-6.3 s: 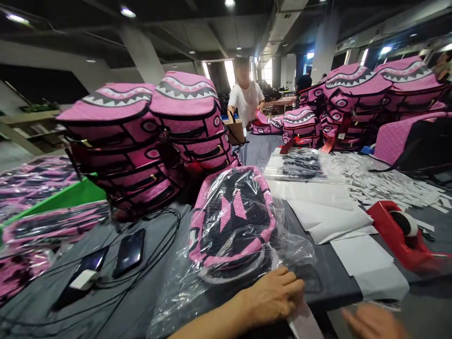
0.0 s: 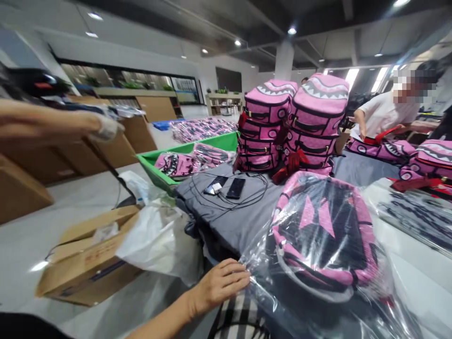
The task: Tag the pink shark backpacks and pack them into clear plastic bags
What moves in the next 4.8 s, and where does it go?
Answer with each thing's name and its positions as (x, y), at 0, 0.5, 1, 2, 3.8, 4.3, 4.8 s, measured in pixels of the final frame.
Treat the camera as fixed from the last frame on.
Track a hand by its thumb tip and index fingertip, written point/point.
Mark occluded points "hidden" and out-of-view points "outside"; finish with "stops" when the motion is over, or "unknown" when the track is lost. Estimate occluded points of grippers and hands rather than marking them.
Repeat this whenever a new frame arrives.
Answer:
pink backpack in clear plastic bag: (323, 231) (319, 229) (320, 228) (320, 227) (326, 210) (322, 216) (318, 222)
left hand: (235, 290)/(250, 288) (250, 248)/(248, 251) (289, 258)/(286, 243) (307, 257)/(303, 262) (314, 270)/(309, 266) unknown

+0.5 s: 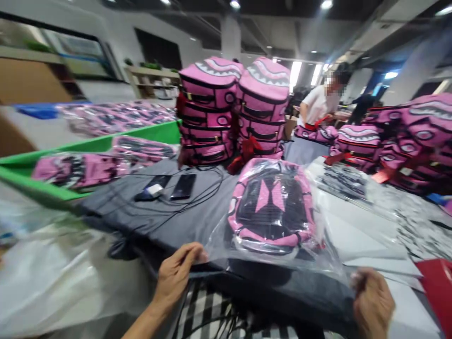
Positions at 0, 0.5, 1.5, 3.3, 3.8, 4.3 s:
pink backpack in clear plastic bag: (273, 207) (274, 206) (274, 204) (279, 189) (276, 195) (272, 201)
left hand: (203, 244)/(204, 248) (246, 240)/(243, 228) (264, 235)/(260, 240) (273, 243)/(268, 241) unknown

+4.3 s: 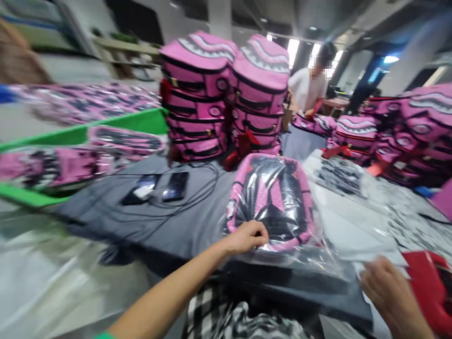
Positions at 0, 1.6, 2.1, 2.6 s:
left hand: (265, 243)/(264, 246) (241, 233)/(237, 238) stops

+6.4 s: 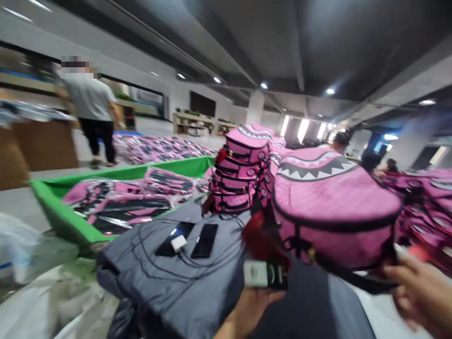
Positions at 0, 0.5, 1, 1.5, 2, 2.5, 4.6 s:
pink shark backpack: (333, 212) (311, 295) (317, 289) (297, 271) (302, 273) (308, 275) (308, 275)
left hand: (250, 263)/(262, 257) (254, 332)/(248, 320) outside outside unknown

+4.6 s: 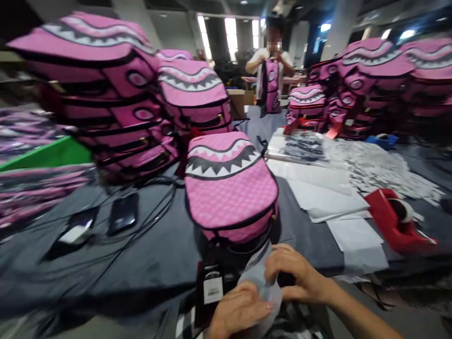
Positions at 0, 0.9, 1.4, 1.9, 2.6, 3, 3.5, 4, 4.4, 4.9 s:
pink shark backpack: (230, 188) (230, 188) (230, 188) (224, 187) (226, 190) (228, 191) (223, 189) (220, 175) stops
white tissue paper sheet: (260, 282) (228, 255) (250, 259) (258, 243) (248, 248) (244, 254) (244, 251) (212, 170) (213, 197) (218, 222)
right hand: (281, 301)/(270, 276) (261, 246)/(250, 244) (259, 250)/(251, 244) (273, 213)/(276, 216) (261, 239)/(260, 236) (262, 238)/(263, 239) (266, 235)/(266, 232) (249, 180)/(259, 170) (255, 183)/(261, 183) (262, 199)/(252, 210)

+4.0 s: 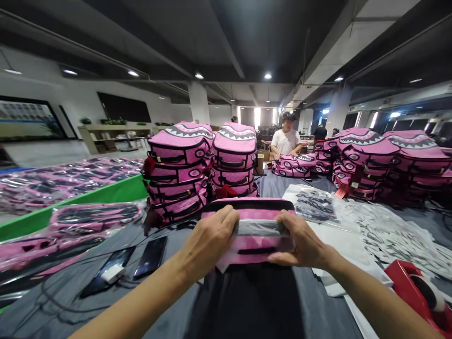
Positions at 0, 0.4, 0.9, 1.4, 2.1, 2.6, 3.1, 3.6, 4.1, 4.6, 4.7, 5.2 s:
pink shark backpack: (249, 231) (249, 232) (247, 233) (246, 235) (249, 240) (249, 237) (249, 240) (248, 241) (248, 238) (248, 238) (248, 239) (250, 247)
white tissue paper sheet: (254, 231) (252, 248) (253, 268) (251, 284) (256, 308) (256, 308) (256, 312) (252, 317) (270, 302) (272, 300) (273, 301) (251, 323)
left hand: (237, 222)/(239, 230) (231, 250)/(234, 252) (219, 279)/(232, 279) (230, 285)/(237, 287) (243, 308)/(243, 298) (239, 310)/(242, 321) (245, 311)/(238, 316) (214, 332)/(230, 330) (258, 317)/(260, 307) (266, 322)/(256, 333) (268, 323)/(256, 331) (224, 316)/(237, 318)
right hand: (271, 238)/(278, 232) (275, 240)/(279, 241) (279, 254)/(272, 262) (277, 269)/(268, 277) (275, 295)/(269, 291) (269, 292)/(270, 297) (273, 292)/(275, 297) (285, 312)/(277, 310) (281, 284)/(282, 291) (285, 275)/(285, 286) (285, 278)/(287, 283) (260, 324)/(269, 320)

